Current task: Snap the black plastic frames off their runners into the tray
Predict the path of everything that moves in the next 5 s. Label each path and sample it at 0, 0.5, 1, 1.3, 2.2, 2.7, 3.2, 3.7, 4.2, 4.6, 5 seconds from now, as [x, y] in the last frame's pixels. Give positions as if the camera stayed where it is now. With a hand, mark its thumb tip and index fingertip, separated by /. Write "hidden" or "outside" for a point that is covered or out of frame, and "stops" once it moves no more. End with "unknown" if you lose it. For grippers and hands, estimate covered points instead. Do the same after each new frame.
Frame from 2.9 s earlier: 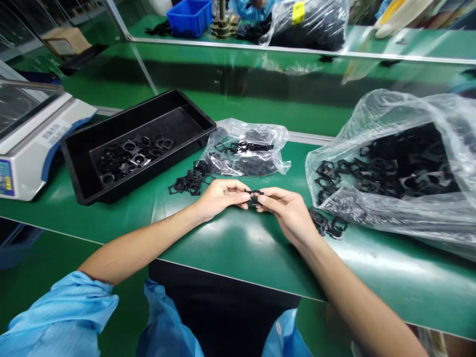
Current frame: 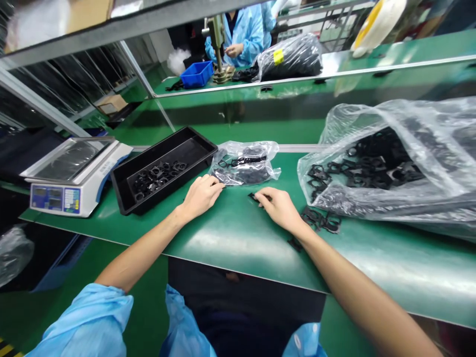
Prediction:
black plastic frame: [256, 198] [251, 194] [246, 193] [247, 195] [246, 189] [245, 193] [244, 193] [244, 194] [246, 196] [245, 191] [246, 191]
left hand: [222, 188]/[224, 188] [250, 195]/[251, 196] [248, 197]/[246, 191] [249, 199]/[249, 192] [247, 197]/[243, 196] [249, 199]/[247, 195] [249, 199]/[250, 191] [249, 201]/[251, 192] [249, 203]/[252, 196] [245, 194]/[241, 192] [244, 193]/[241, 191]
right hand: [252, 193]/[252, 201] [250, 194]/[252, 201] [248, 195]/[255, 191] [251, 192]/[255, 191] [250, 191]/[259, 196] [245, 194]/[254, 200] [245, 193]/[252, 202] [247, 192]/[251, 202] [243, 201]/[250, 201] [248, 196]/[253, 198] [250, 196]/[252, 200]

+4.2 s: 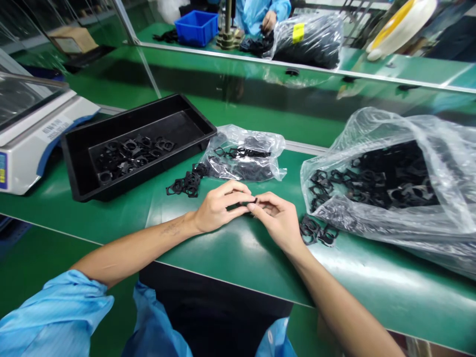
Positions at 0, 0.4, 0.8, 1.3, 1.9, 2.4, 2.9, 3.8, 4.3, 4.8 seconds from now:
left hand: [250, 207]/[256, 200] [248, 196]/[244, 193] [247, 195]/[243, 191] [248, 195]/[241, 196] [245, 197]/[248, 195] [245, 194]/[246, 194] [249, 195]/[249, 195] [252, 200]/[247, 197] [250, 198]/[251, 195] [252, 205]/[250, 199]
right hand: [245, 205]/[251, 204] [253, 200]/[256, 202] [254, 200]/[255, 204] [256, 199]/[256, 199] [259, 194]/[260, 202] [252, 203]/[252, 198] [255, 199]/[259, 200] stops

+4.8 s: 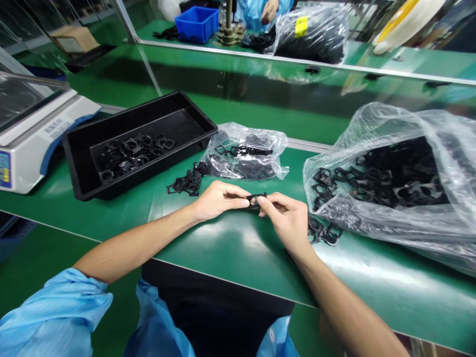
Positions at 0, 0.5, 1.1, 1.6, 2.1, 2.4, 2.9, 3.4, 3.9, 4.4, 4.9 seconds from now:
left hand: [253, 204]/[252, 198] [253, 199]/[248, 196] [251, 196]/[243, 190] [251, 194]/[242, 189] [251, 197]/[245, 191] [251, 197]/[247, 190] [251, 195]/[248, 191] [252, 197]/[248, 195] [252, 207]/[251, 205] [249, 202]/[248, 201] [251, 198]/[248, 195]
right hand: [256, 195]/[257, 208] [256, 194]/[260, 208] [251, 196]/[248, 200] [252, 197]/[250, 200] [256, 194]/[251, 202] [256, 195]/[252, 204] [259, 193]/[250, 202] [257, 193]/[251, 201] [255, 193]/[253, 203] [256, 196]/[251, 206] [257, 194]/[254, 195]

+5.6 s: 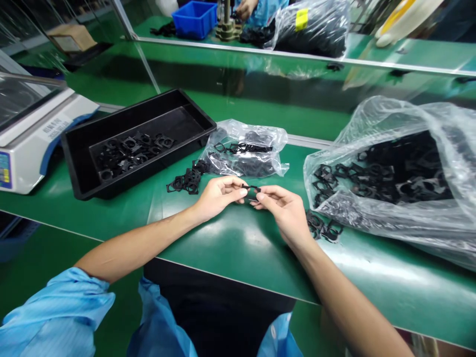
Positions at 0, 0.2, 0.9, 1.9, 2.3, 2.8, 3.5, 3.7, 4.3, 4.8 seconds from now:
black plastic frame: [251, 193] [251, 195] [247, 193] [235, 204] hidden hidden hidden hidden hidden hidden
black plastic frame: hidden hidden hidden hidden hidden hidden [282, 256] [267, 237] [239, 205] [243, 214]
small black plastic ring insert: hidden hidden hidden hidden hidden hidden hidden hidden [211, 209] [243, 185]
left hand: [252, 190]/[247, 189] [252, 190]/[248, 189] [249, 192]/[247, 188] [228, 199]/[235, 197] [124, 138]/[134, 136] [193, 203]/[200, 186] [189, 205]/[195, 204] [193, 203]/[198, 199] [212, 207]/[208, 208] [246, 189]/[236, 188]
right hand: [255, 192]/[256, 193] [253, 193]/[255, 194] [251, 202]/[251, 187] [240, 206]/[237, 206] [237, 213]/[232, 216] [297, 239]/[295, 228] [280, 257]/[283, 260] [265, 236]/[262, 234] [243, 199]/[243, 193] [243, 211]/[240, 201]

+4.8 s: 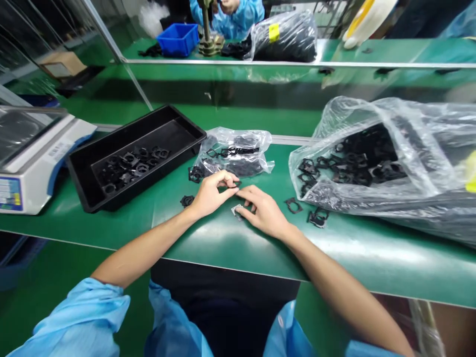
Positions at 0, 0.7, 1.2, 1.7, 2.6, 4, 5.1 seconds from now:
black plastic frame: [238, 210] [244, 198] [245, 192] [244, 197] stops
small black plastic ring insert: [235, 183] [232, 183] [232, 185] [241, 196] stops
left hand: [238, 187]/[229, 187] [232, 188]/[236, 188] [234, 191]/[236, 178] [241, 199]/[244, 190] [237, 193]/[236, 191] [233, 194]/[237, 195] [240, 195]/[234, 194]
right hand: [237, 207]/[234, 199] [242, 197]/[243, 197] [245, 192]/[249, 191] [245, 192]/[249, 194] [246, 195]/[247, 198] [245, 192]/[250, 191] [242, 198]/[243, 198]

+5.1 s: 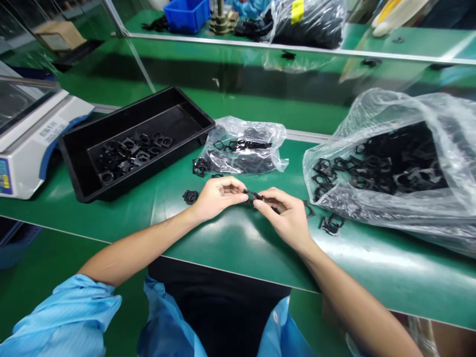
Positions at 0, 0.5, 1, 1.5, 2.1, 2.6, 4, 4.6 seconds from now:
left hand: [250, 196]/[243, 193] [250, 198]/[247, 196] [250, 196]/[250, 195] [251, 209]/[248, 203] [253, 202]/[253, 192] [251, 193]/[244, 186] [251, 196]/[247, 190] [251, 196]/[248, 190]

